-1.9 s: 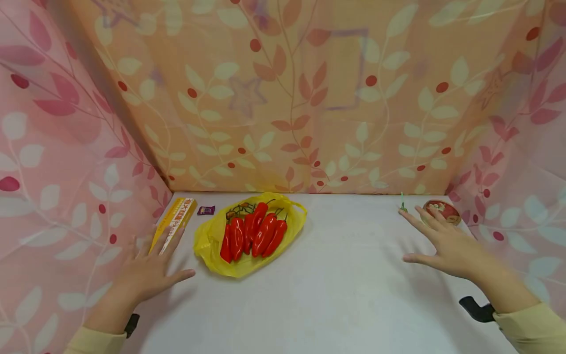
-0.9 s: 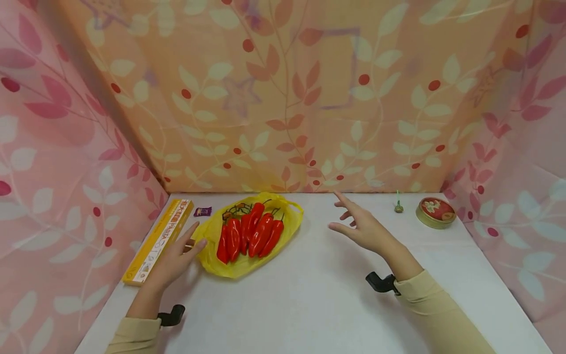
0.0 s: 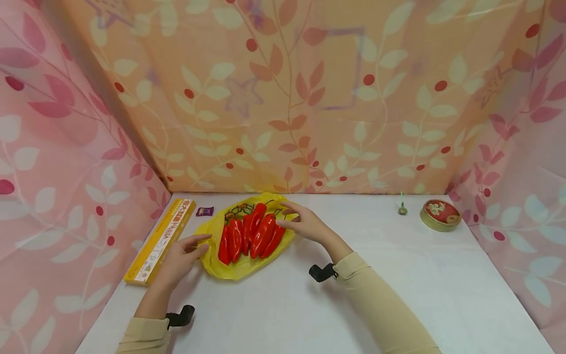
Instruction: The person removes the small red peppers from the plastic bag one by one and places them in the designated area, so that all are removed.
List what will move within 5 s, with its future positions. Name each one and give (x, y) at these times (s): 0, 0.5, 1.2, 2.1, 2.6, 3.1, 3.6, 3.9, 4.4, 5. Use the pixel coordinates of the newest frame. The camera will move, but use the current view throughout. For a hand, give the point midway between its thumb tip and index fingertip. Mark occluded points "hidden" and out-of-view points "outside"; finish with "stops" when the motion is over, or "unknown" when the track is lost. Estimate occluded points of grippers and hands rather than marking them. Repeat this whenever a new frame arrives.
red chili pepper: (263, 236) (262, 236) (265, 239) (326, 228) (353, 233) (383, 242) (405, 249) (419, 255) (425, 261) (427, 262)
right hand: (276, 214) (264, 220) (263, 221) (316, 213) (347, 216) (379, 223) (402, 228) (415, 235) (421, 243) (423, 243)

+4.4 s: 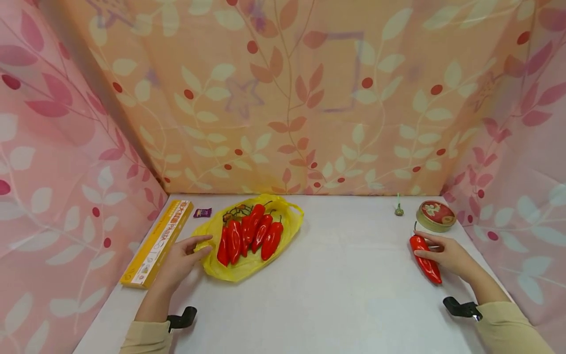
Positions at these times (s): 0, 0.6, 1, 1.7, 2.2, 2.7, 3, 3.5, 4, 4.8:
right hand: (417, 244) (419, 243) (422, 239) (395, 220) (367, 217) (340, 214) (322, 212) (294, 209) (271, 211) (255, 208)

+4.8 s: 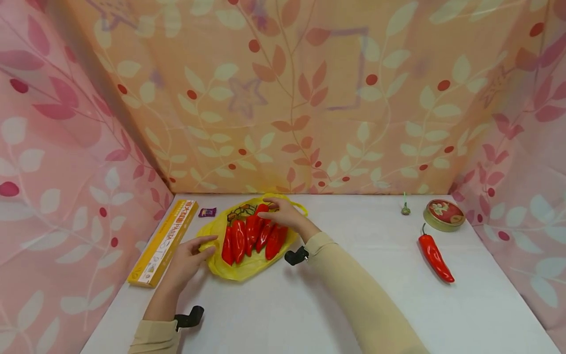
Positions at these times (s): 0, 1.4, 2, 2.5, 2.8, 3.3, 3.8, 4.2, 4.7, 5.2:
red chili pepper: (258, 222) (262, 222) (291, 216) (318, 213) (336, 221) (354, 228) (377, 241) (399, 251) (415, 259) (417, 260)
right hand: (259, 208) (256, 199) (282, 199) (313, 198) (330, 204) (350, 211) (371, 224) (391, 234) (407, 244) (410, 248)

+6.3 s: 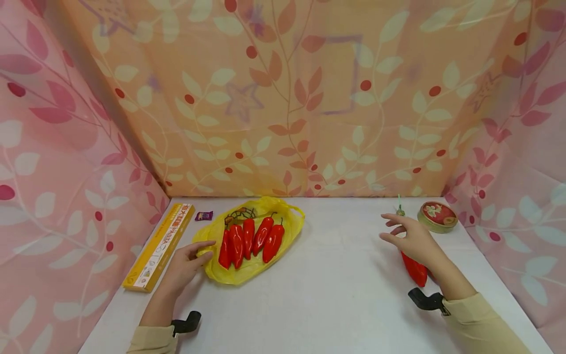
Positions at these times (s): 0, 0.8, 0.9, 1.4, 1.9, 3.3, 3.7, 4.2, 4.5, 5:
red chili pepper: (273, 243) (273, 243) (273, 243) (273, 243) (273, 243) (275, 247) (281, 250) (294, 247) (310, 246) (343, 249)
right hand: (380, 226) (325, 217) (317, 217) (279, 219) (275, 230) (274, 236) (275, 236) (286, 233) (300, 232) (333, 233)

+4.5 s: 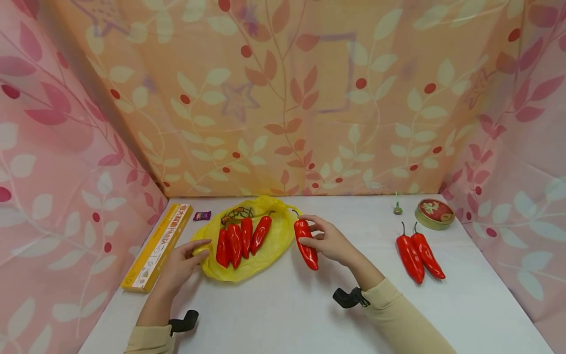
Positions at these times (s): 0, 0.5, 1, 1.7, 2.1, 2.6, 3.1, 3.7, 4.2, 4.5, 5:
red chili pepper: (306, 244) (339, 247) (367, 251) (395, 258) stops
right hand: (297, 230) (330, 231) (362, 236) (388, 244) (390, 244) (387, 243) (361, 222) (322, 211) (282, 209) (263, 212) (252, 217)

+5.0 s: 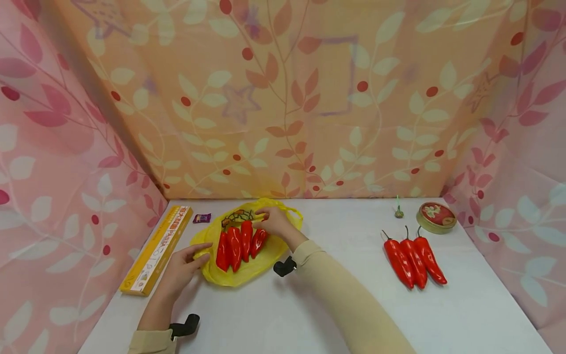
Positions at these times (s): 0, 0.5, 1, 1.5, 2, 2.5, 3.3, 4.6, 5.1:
red chili pepper: (259, 240) (259, 239) (259, 238) (261, 243) (283, 245) (319, 245) (374, 257) (385, 270) (385, 270)
right hand: (252, 220) (256, 224) (253, 224) (255, 227) (271, 230) (310, 228) (368, 241) (370, 237) (339, 224)

